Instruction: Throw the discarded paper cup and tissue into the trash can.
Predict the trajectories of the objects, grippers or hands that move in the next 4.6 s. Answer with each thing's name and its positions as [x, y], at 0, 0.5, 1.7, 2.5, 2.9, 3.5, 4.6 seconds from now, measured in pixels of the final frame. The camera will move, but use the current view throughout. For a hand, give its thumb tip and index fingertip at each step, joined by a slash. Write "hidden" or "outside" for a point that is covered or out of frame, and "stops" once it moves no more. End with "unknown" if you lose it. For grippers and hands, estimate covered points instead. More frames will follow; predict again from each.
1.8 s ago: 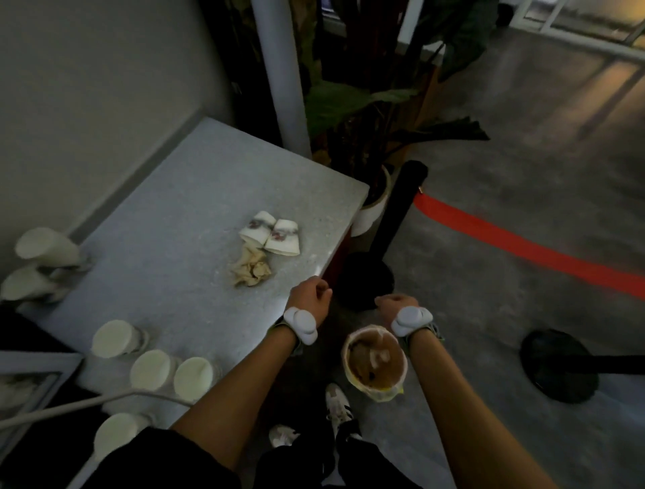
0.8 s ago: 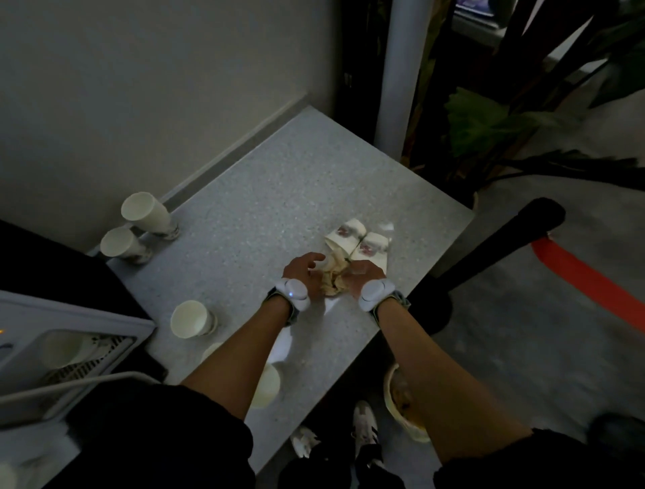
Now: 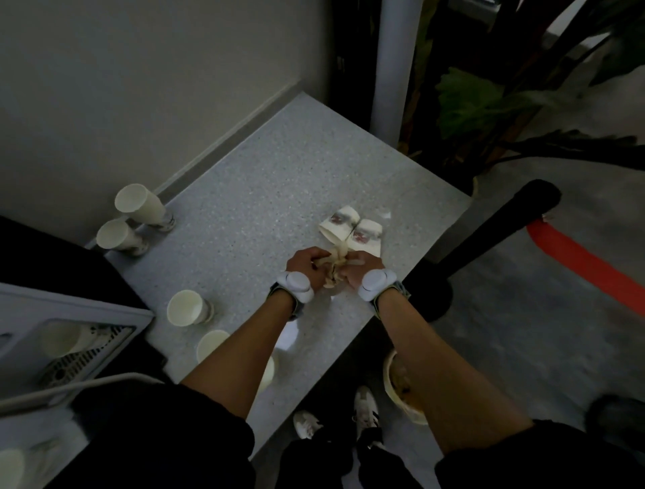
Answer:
crumpled brown tissue: [336, 265] [378, 289] [428, 378] [408, 372] stops
flattened printed paper cup: [366, 237] [366, 237] [366, 237] [366, 237] [366, 237] [362, 238] [404, 299]
left hand: [325, 267]/[328, 257] [385, 297]/[382, 287] [457, 371]/[456, 355] [378, 278]/[369, 270] [357, 258]/[347, 251] [361, 248]/[350, 246] [412, 305]/[403, 301]
right hand: [339, 264]/[340, 265] [398, 303]/[403, 291] [487, 391]/[490, 383] [420, 269]/[421, 263] [382, 231]/[386, 224] [373, 224]/[375, 216] [444, 305]/[446, 304]

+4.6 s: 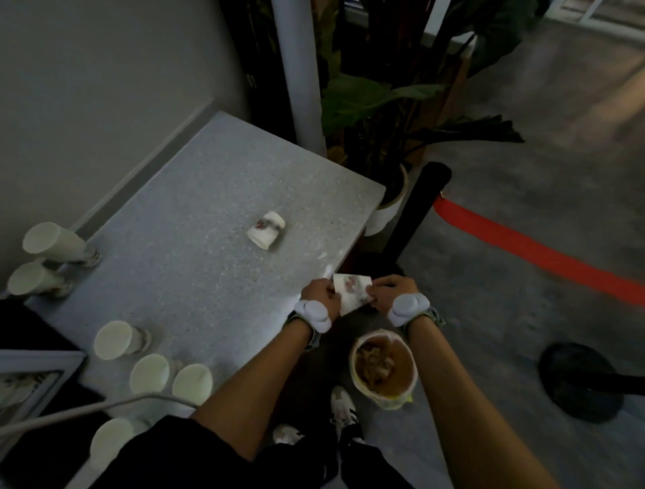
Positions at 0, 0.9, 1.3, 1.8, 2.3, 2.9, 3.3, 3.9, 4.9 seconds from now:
flattened printed paper cup: [352, 291] [391, 358] [382, 363] [382, 363] [382, 363] [382, 363] [382, 363] [382, 363] hidden
flattened printed paper cup: [266, 230] [266, 230] [266, 230] [266, 230] [272, 235] [272, 233] [283, 239] [356, 299] [394, 367]
left hand: [339, 292]/[333, 291] [386, 346]/[382, 346] [374, 330]/[367, 327] [317, 275]/[312, 278] [260, 244]/[250, 246] [257, 240]/[256, 244] [268, 250]/[266, 250] [346, 313]/[340, 311] [381, 360]/[371, 354]
right hand: [367, 287]/[370, 286] [424, 357]/[427, 358] [418, 336]/[419, 334] [363, 276]/[364, 274] [287, 224]/[291, 220] [278, 219]/[282, 221] [299, 215]/[299, 219] [375, 297]/[375, 294] [425, 359]/[426, 359]

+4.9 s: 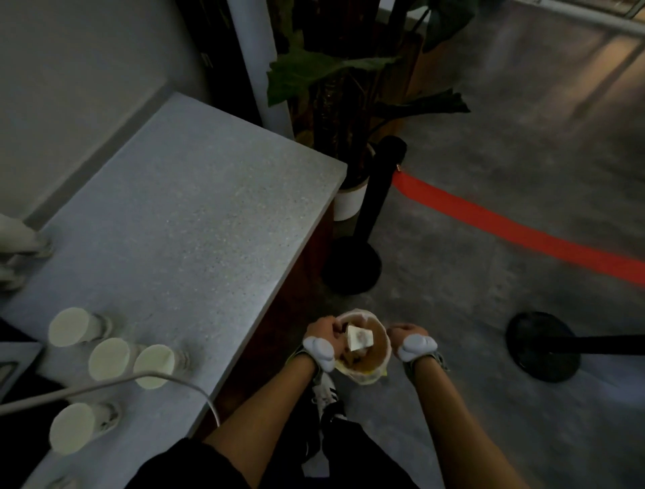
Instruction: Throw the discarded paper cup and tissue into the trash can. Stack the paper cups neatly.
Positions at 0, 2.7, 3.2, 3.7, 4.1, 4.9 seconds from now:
left hand: [344, 330]/[336, 326] outside outside outside outside outside
right hand: [386, 327]/[389, 327] outside outside outside outside outside

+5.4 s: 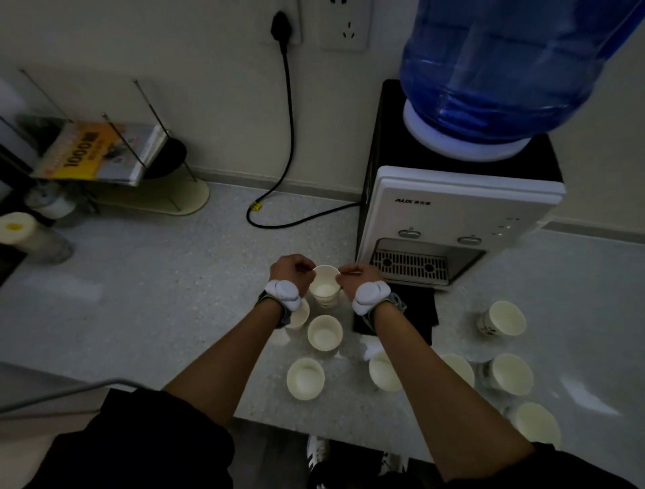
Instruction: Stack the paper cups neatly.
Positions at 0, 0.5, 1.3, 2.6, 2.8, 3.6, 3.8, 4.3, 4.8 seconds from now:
white paper cup: [324, 281] [288, 289] [287, 310] [292, 297] [305, 301] [326, 323] [325, 327] [327, 335] [331, 336]
white paper cup: [326, 300] [287, 312] hidden hidden hidden hidden hidden hidden hidden
left hand: [311, 271]/[311, 265] [275, 281]/[275, 274] [273, 306]/[272, 300] [278, 291]/[281, 284] [290, 294]/[295, 287] [313, 315]/[316, 308] [313, 321]/[314, 313] [312, 327]/[314, 320] [316, 328]/[319, 319]
right hand: [339, 276]/[339, 272] [304, 281]/[304, 276] [298, 299]/[298, 294] [308, 288]/[309, 282] [320, 292]/[319, 286] [338, 316]/[340, 310] [336, 320]/[339, 314] [338, 329]/[339, 323] [342, 329]/[344, 322]

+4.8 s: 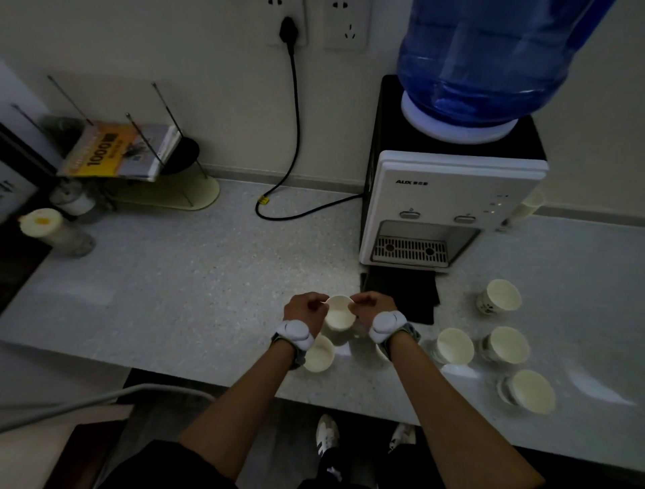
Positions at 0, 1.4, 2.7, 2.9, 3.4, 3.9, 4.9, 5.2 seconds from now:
white paper cup: [340, 313] [315, 351] [352, 326] [373, 320] [401, 326] [398, 340] [417, 339] [447, 328]
left hand: [326, 305]/[328, 298] [301, 343]/[300, 335] [339, 313]/[341, 309] [360, 308]/[362, 303] [390, 311]/[391, 307] [387, 328]/[390, 321] [405, 327]/[408, 319] [436, 316]/[441, 308]
right hand: [349, 306]/[351, 301] [322, 343]/[326, 339] [361, 320]/[363, 316] [381, 314]/[385, 314] [413, 320]/[415, 318] [409, 340]/[412, 338] [429, 335]/[428, 334] [459, 322]/[464, 326]

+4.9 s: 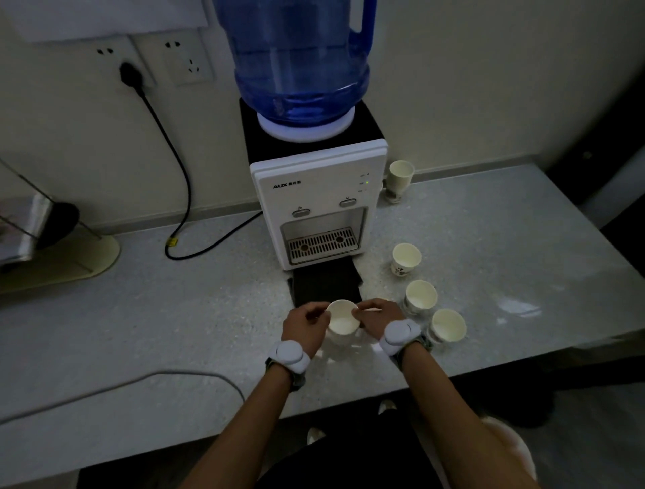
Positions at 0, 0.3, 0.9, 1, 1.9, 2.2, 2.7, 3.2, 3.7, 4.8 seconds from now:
white paper cup: [343, 318] [361, 299] [388, 295] [387, 298] [383, 313] [388, 312] [431, 304] [468, 309] [457, 317] [473, 288]
left hand: [328, 312]/[330, 304] [347, 291]/[350, 284] [375, 287]/[377, 280] [375, 290]/[377, 282] [373, 304]/[374, 300] [377, 303]/[377, 298] [424, 301]/[420, 296] [462, 307]/[455, 301] [452, 317]/[443, 312] [471, 289]/[462, 288]
right hand: [351, 311]/[352, 310] [370, 290]/[373, 292] [395, 288]/[399, 290] [395, 292]/[398, 292] [394, 310]/[394, 308] [399, 307]/[399, 306] [439, 296]/[441, 296] [473, 300]/[475, 297] [467, 310]/[465, 307] [475, 277]/[473, 274]

